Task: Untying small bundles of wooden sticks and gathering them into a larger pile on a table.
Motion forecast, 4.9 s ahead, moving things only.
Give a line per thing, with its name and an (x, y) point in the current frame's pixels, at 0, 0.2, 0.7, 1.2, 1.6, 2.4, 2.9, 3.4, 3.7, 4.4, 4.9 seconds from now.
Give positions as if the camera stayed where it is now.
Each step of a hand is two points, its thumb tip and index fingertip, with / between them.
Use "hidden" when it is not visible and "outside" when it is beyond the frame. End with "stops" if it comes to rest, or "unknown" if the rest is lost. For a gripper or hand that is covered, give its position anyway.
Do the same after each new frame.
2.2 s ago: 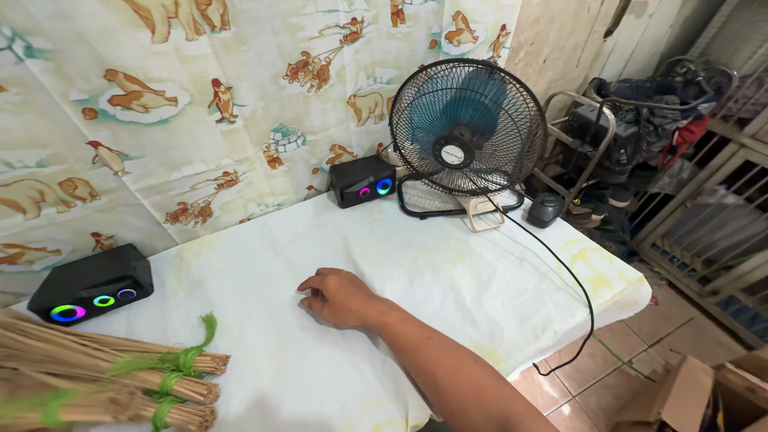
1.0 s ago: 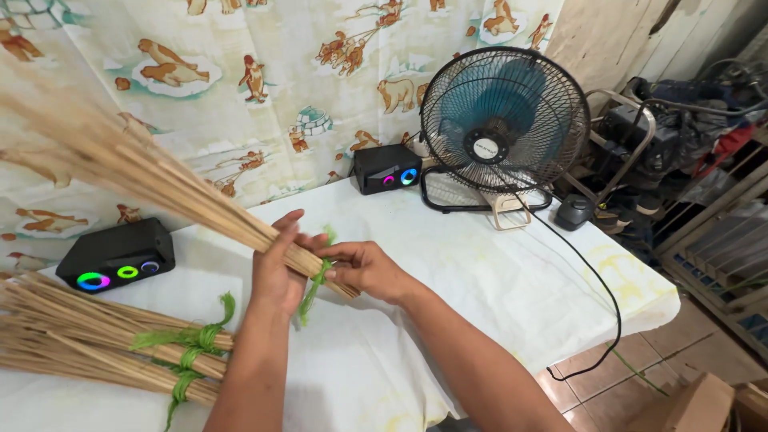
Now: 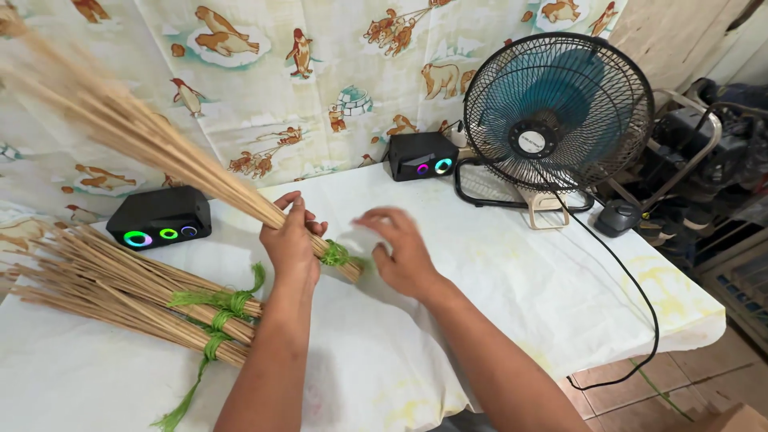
bundle of wooden sticks: (180, 162) (192, 164) (189, 181) (163, 207) (163, 202) (144, 210) (210, 162) (329, 265) (341, 295) (334, 303) (323, 311)
green string: (335, 254) (339, 257) (352, 256) (347, 236) (354, 246) (365, 248) (426, 212) (430, 224) stops
left hand: (298, 200)/(296, 196) (311, 203)/(309, 194) (311, 216)/(315, 184) (308, 200)/(313, 194) (314, 203)/(320, 207) (293, 198)/(307, 209) (323, 198)/(332, 212) (383, 249)/(379, 258) (386, 275)/(372, 274) (347, 258)/(307, 238) (328, 271)/(319, 248)
right hand: (375, 248)/(354, 224) (352, 256)/(345, 233) (380, 215)/(374, 206) (357, 240)/(366, 201) (346, 265)/(363, 240) (366, 251)/(367, 230) (415, 220)/(444, 169) (366, 223)/(364, 198) (349, 250)/(360, 221) (364, 256)/(367, 226) (363, 263)/(354, 235)

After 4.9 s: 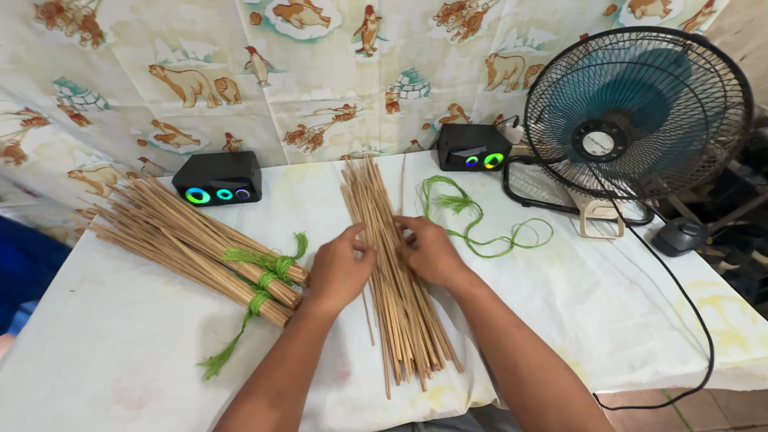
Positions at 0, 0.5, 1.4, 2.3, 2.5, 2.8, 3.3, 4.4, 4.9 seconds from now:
bundle of wooden sticks: (202, 244) (203, 254) (171, 125) (305, 117) (262, 131) (267, 137) (239, 149) (201, 163) (261, 169)
green string: (265, 280) (267, 279) (322, 265) (388, 243) (370, 243) (360, 255) (366, 258) (375, 249) (384, 258)
left hand: (371, 248)/(364, 225) (226, 238)/(188, 229) (263, 148)/(253, 138) (394, 184)/(368, 167) (355, 184)/(355, 168) (345, 188)/(347, 170) (334, 190)/(331, 186) (302, 188)/(295, 179) (343, 194)/(350, 206)
right hand: (404, 246)/(398, 218) (404, 238)/(403, 221) (394, 226)/(389, 200) (375, 250)/(383, 208) (381, 249)/(375, 230) (384, 251)/(378, 248) (380, 258)/(368, 239) (426, 233)/(393, 212) (386, 236)/(371, 232)

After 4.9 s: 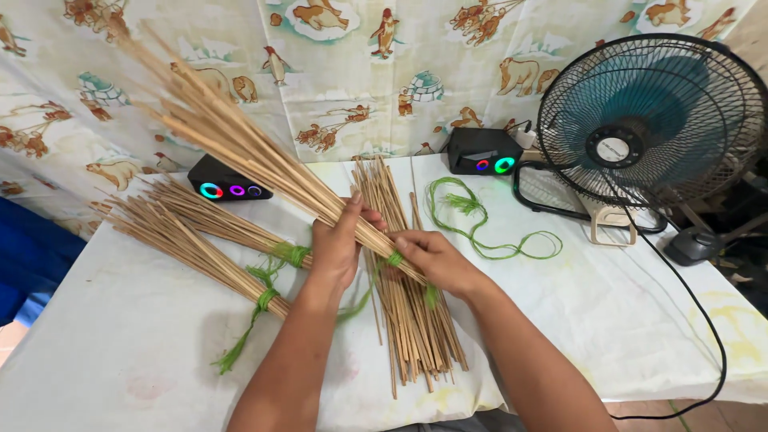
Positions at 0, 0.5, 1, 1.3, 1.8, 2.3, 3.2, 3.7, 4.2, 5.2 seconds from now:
bundle of wooden sticks: (276, 168) (222, 209) (290, 163) (282, 191) (238, 163) (394, 203) (406, 260) (389, 277) stops
bundle of wooden sticks: (234, 226) (234, 226) (234, 226) (234, 226) (234, 226) (234, 226) (234, 226) (234, 226) (216, 206) (386, 131)
green string: (395, 259) (390, 247) (402, 288) (391, 279) (494, 241) (453, 266) (451, 260) (490, 242) stops
green string: (293, 254) (293, 254) (293, 254) (293, 254) (293, 254) (293, 254) (293, 254) (293, 254) (281, 225) (428, 241)
left hand: (356, 195)/(362, 207) (319, 191)/(325, 198) (374, 204)/(378, 212) (365, 204)/(372, 212) (328, 190)/(339, 198) (402, 229)/(389, 222) (386, 251)/(350, 226) (279, 212)/(258, 211) (234, 198)/(218, 208) (318, 180)/(297, 171)
right hand: (398, 237)/(381, 234) (409, 260)/(408, 260) (393, 266)/(390, 250) (395, 259)/(399, 231) (542, 192)/(558, 171) (454, 222)/(454, 200) (449, 234)/(454, 223) (444, 234)/(439, 222) (439, 243)/(438, 227) (421, 248)/(417, 219)

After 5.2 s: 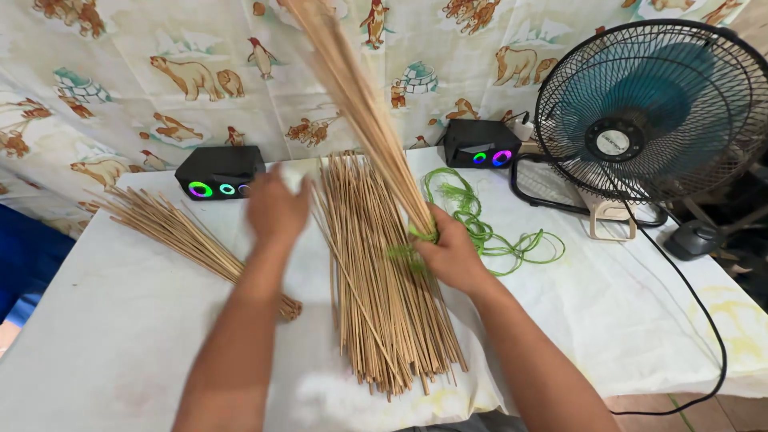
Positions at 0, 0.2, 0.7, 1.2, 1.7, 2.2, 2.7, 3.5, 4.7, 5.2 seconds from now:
bundle of wooden sticks: (372, 126) (366, 124) (343, 136) (339, 132) (339, 138) (271, 118) (242, 136) (272, 158) (291, 165) (312, 176)
green string: (420, 238) (416, 238) (414, 242) (414, 241) (413, 241) (388, 233) (376, 238) (374, 261) (375, 266) (381, 263)
left hand: (306, 176)/(284, 167) (270, 205)/(233, 182) (276, 207)/(246, 187) (277, 208)/(244, 186) (312, 189)/(294, 171) (360, 177)/(355, 162) (346, 178)/(349, 170) (343, 180)/(348, 170) (353, 188)/(359, 179) (362, 187)/(371, 177)
right hand: (413, 245)/(409, 215) (416, 242)/(411, 206) (414, 250)/(405, 214) (415, 249)/(406, 213) (408, 248)/(405, 213) (404, 246)/(404, 204) (391, 245)/(389, 210) (393, 247)/(382, 221) (387, 256)/(378, 254) (395, 239)/(390, 240)

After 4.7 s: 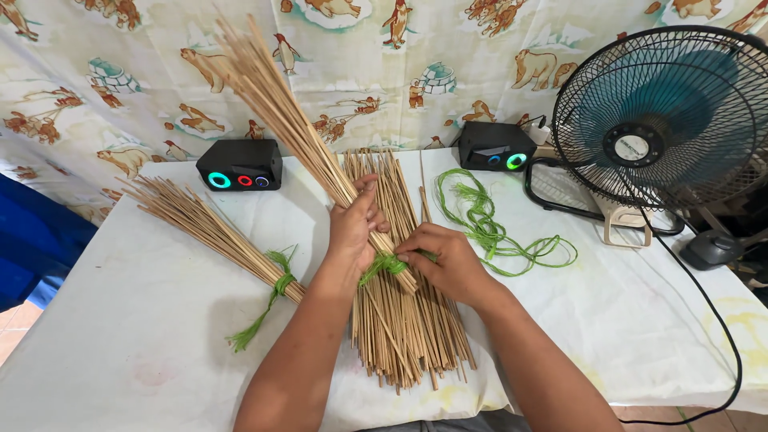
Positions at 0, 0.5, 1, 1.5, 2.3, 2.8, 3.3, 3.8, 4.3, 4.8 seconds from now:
bundle of wooden sticks: (318, 158) (337, 170) (335, 166) (302, 155) (198, 185) (330, 162) (389, 253) stops
green string: (391, 263) (396, 260) (410, 261) (411, 260) (441, 258) (432, 256) (430, 255) (442, 254) (452, 253) (462, 252)
left hand: (372, 185)/(379, 177) (381, 185)/(390, 175) (378, 184)/(384, 172) (361, 177)/(371, 166) (294, 173)/(299, 169) (391, 184)/(395, 197) (416, 241)/(392, 252) (408, 251)/(365, 219) (389, 229)/(343, 207) (368, 235)/(342, 205)
right hand: (403, 253)/(395, 250) (411, 237)/(407, 237) (443, 224)/(430, 224) (396, 255)/(386, 228) (461, 232)/(460, 219) (436, 231)/(433, 204) (430, 236)/(426, 226) (431, 240)/(428, 228) (426, 253)/(422, 239) (487, 228)/(472, 207)

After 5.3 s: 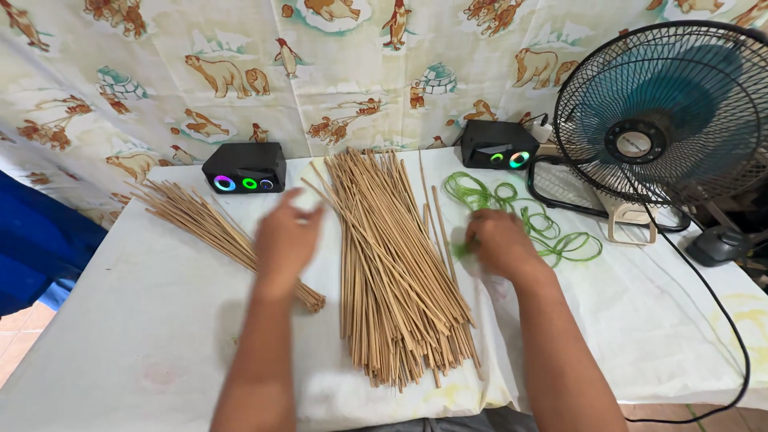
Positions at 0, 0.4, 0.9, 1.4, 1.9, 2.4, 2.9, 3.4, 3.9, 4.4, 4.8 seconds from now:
bundle of wooden sticks: (226, 239) (220, 242) (251, 173) (334, 130) (316, 146) (296, 161) (281, 156) (293, 157) (285, 155) (257, 159) (291, 168)
green string: (285, 285) (283, 288) (337, 287) (407, 246) (392, 238) (392, 244) (394, 238) (404, 256) (414, 245) (393, 252) (406, 248)
left hand: (321, 209)/(298, 192) (251, 240)/(179, 221) (289, 168)/(269, 168) (406, 211)/(392, 178) (396, 207)/(388, 208) (387, 221)/(389, 215) (383, 233)/(380, 235) (389, 225)/(386, 247) (404, 222)/(401, 233) (370, 215)/(373, 216) (374, 208)/(393, 214)
right hand: (476, 242)/(470, 241) (475, 219)/(470, 201) (430, 226)/(422, 212) (402, 261)/(395, 229) (401, 242)/(396, 223) (406, 240)/(402, 230) (400, 254)/(395, 252) (406, 244)/(399, 233) (431, 225)/(420, 220) (399, 253)/(407, 228) (424, 218)/(421, 216)

